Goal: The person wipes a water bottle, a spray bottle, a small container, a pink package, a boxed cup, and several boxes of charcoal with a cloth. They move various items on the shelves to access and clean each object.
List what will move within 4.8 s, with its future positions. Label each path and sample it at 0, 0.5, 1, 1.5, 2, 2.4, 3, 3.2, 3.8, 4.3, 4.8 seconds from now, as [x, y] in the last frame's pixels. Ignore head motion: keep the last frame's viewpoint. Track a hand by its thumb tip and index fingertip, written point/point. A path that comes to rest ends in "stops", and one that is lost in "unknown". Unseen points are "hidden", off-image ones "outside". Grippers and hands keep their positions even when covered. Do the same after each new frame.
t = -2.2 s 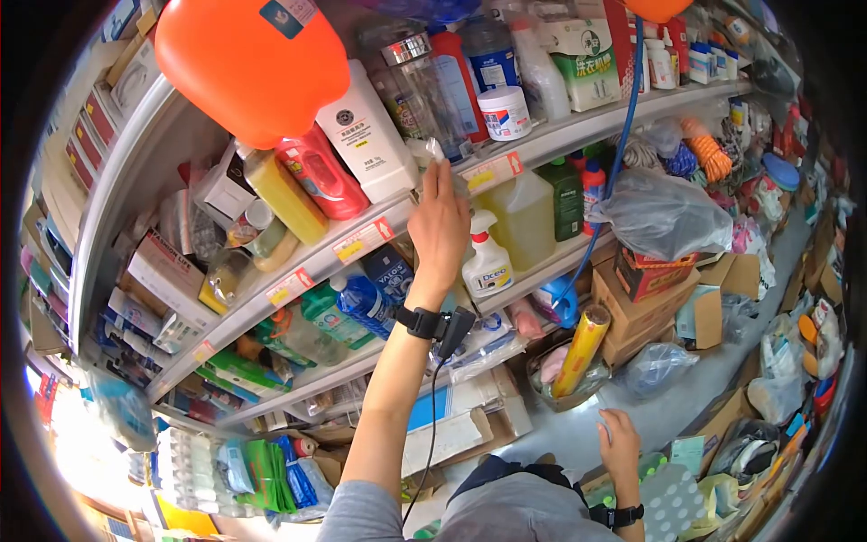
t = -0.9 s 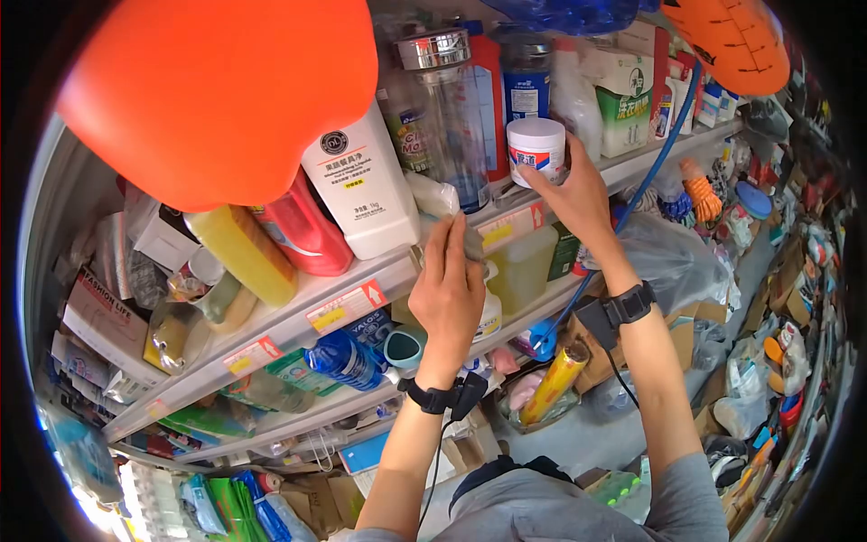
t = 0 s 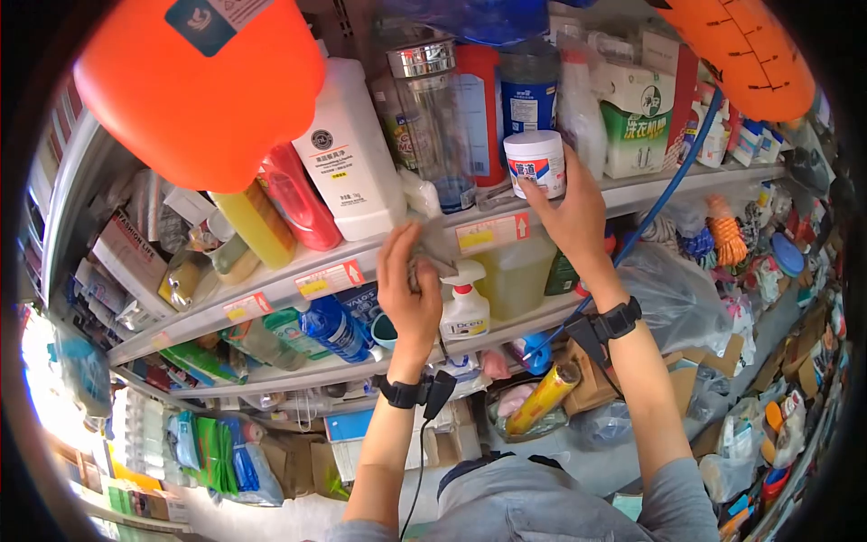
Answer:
gray cleaning cloth: [436, 244] [458, 227] [512, 224] [528, 227] [639, 198] [611, 215] [517, 299] [513, 341] [533, 350] [539, 356] [540, 363]
left hand: [427, 262]/[429, 230] [447, 277]/[472, 238] [493, 274]/[518, 239] [518, 275]/[540, 240] [626, 236]/[647, 208] [592, 252]/[613, 221] [499, 338]/[529, 305] [496, 372]/[519, 344] [516, 385]/[538, 362] [519, 387]/[541, 366] [526, 390]/[546, 371]
right hand: [522, 183]/[558, 144] [523, 186]/[567, 144] [526, 188]/[569, 146] [562, 200]/[595, 154] [615, 338]/[636, 310] [648, 378]/[663, 359] [674, 326]/[702, 296] [666, 331]/[695, 298] [695, 334]/[691, 293] [713, 303]/[700, 279] [708, 328]/[706, 295]

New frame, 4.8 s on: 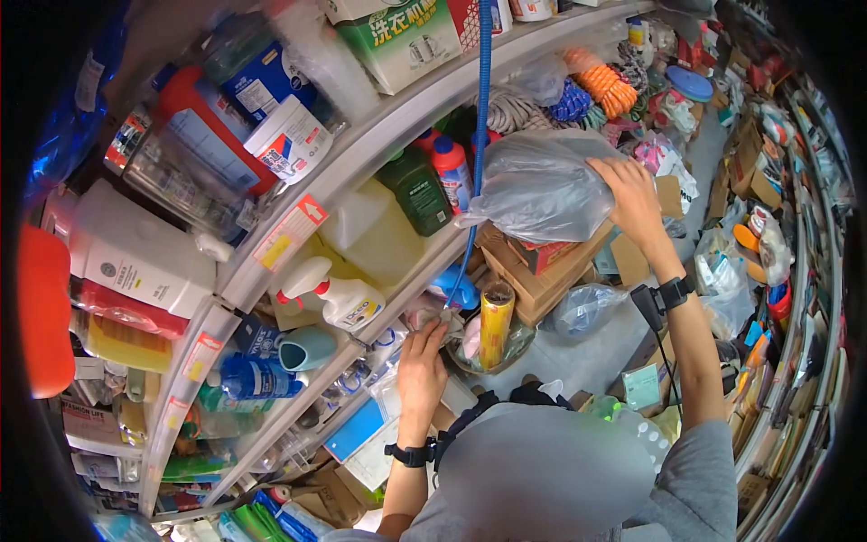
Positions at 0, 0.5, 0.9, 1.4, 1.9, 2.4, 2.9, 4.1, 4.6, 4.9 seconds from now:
gray cleaning cloth: [433, 321] [449, 322] [461, 323] [481, 314] [502, 298] [548, 349] [535, 386] [629, 385] [639, 378] [646, 372]
translucent plastic bag of orange items: [546, 184] [546, 181] [563, 175] [646, 146] [639, 199] [607, 255] [604, 341] [634, 394] [714, 350] [728, 291]
right hand: [617, 194]/[595, 161] [617, 194]/[599, 170] [637, 164]/[627, 143] [683, 183]/[674, 174] [683, 236]/[659, 228] [641, 294]/[622, 289] [632, 397]/[636, 369] [688, 419]/[682, 412] [751, 360]/[751, 355] [726, 321]/[725, 319]

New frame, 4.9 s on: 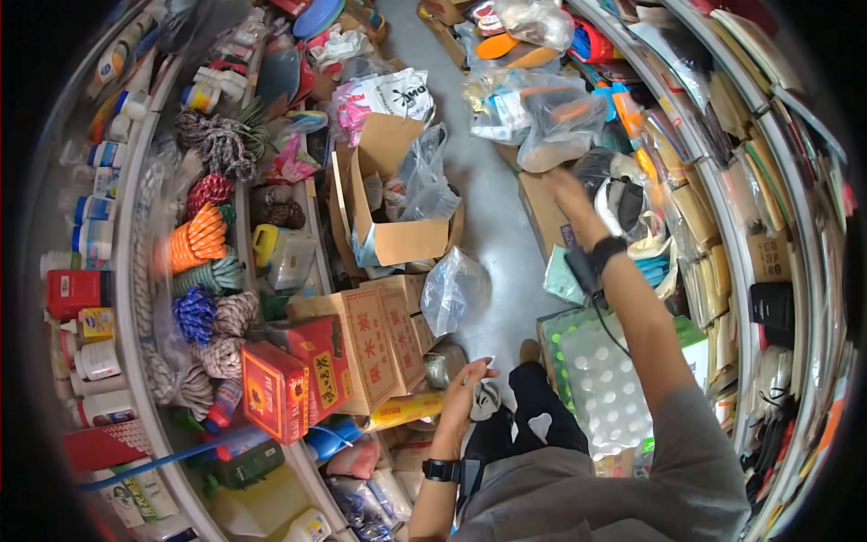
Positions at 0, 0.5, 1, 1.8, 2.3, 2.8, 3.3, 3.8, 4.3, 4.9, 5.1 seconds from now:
gray cleaning cloth: [485, 397] [467, 391] [414, 421] [259, 431] [242, 383] [285, 455] [327, 445] [333, 446] [332, 445] [262, 417] [269, 387]
left hand: [480, 364]/[488, 362] [452, 369]/[463, 353] [401, 418]/[427, 403] [261, 434]/[250, 427] [250, 387]/[238, 379] [272, 467]/[268, 459] [295, 442]/[286, 438] [303, 438]/[285, 439] [304, 440]/[286, 442] [283, 418]/[259, 412] [293, 398]/[267, 383]
right hand: [546, 180]/[544, 175] [477, 405]/[450, 376] [412, 421]/[399, 409] [285, 377]/[282, 356] [290, 369]/[292, 350] [285, 370]/[280, 352] [291, 359]/[275, 352] [291, 364]/[271, 351] [272, 385]/[286, 351] [298, 374]/[305, 336] [299, 374]/[304, 339]

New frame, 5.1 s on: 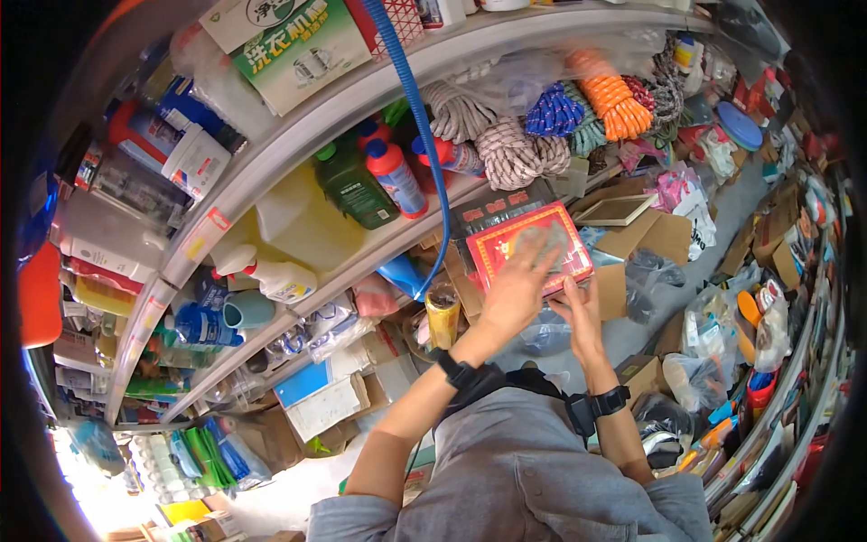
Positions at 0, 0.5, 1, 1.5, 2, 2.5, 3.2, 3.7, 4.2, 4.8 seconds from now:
gray cleaning cloth: [545, 245] [533, 225] [559, 236] [514, 273] [457, 207] [484, 204] [536, 192] [467, 219] [473, 241] [529, 231]
red charcoal box with gold border: [530, 253] [534, 256] [528, 251] [529, 255] [608, 302] [647, 330] [641, 332] [629, 333] stops
left hand: [540, 277]/[553, 245] [515, 251]/[536, 220] [545, 263]/[559, 231] [489, 301]/[508, 271] [459, 233]/[456, 199] [489, 234]/[489, 199] [524, 221]/[541, 188] [467, 243]/[468, 223] [464, 268]/[472, 238] [520, 260]/[530, 231]
right hand: [568, 279]/[580, 264] [566, 280]/[581, 265] [583, 274]/[576, 264] [569, 274]/[585, 266] [651, 322]/[641, 311] [679, 361]/[670, 346] [675, 360]/[668, 346] [665, 358]/[657, 344] stops

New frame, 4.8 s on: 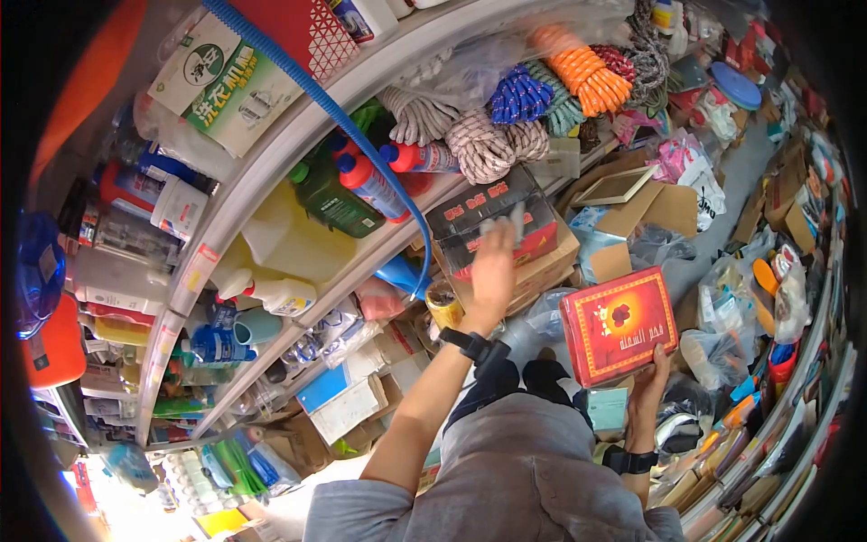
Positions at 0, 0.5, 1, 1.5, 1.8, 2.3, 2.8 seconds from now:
gray cleaning cloth: [508, 224] [477, 224] [504, 207] [442, 205] [525, 177] [552, 216] [481, 250]
red charcoal box with gold border: [619, 327] [630, 329] [619, 323] [623, 326] [619, 324] [622, 317] [619, 287]
left hand: [503, 254]/[509, 224] [490, 251]/[481, 225] [491, 237]/[503, 213] [448, 227]/[447, 203] [524, 201]/[527, 178] [532, 244]/[551, 221] [472, 273]/[483, 254]
right hand: [661, 348]/[658, 332] [667, 353]/[666, 338] [661, 343]/[657, 332] [664, 345]/[660, 336] [660, 342]/[658, 330] [662, 339]/[660, 328] [663, 310]/[661, 296]

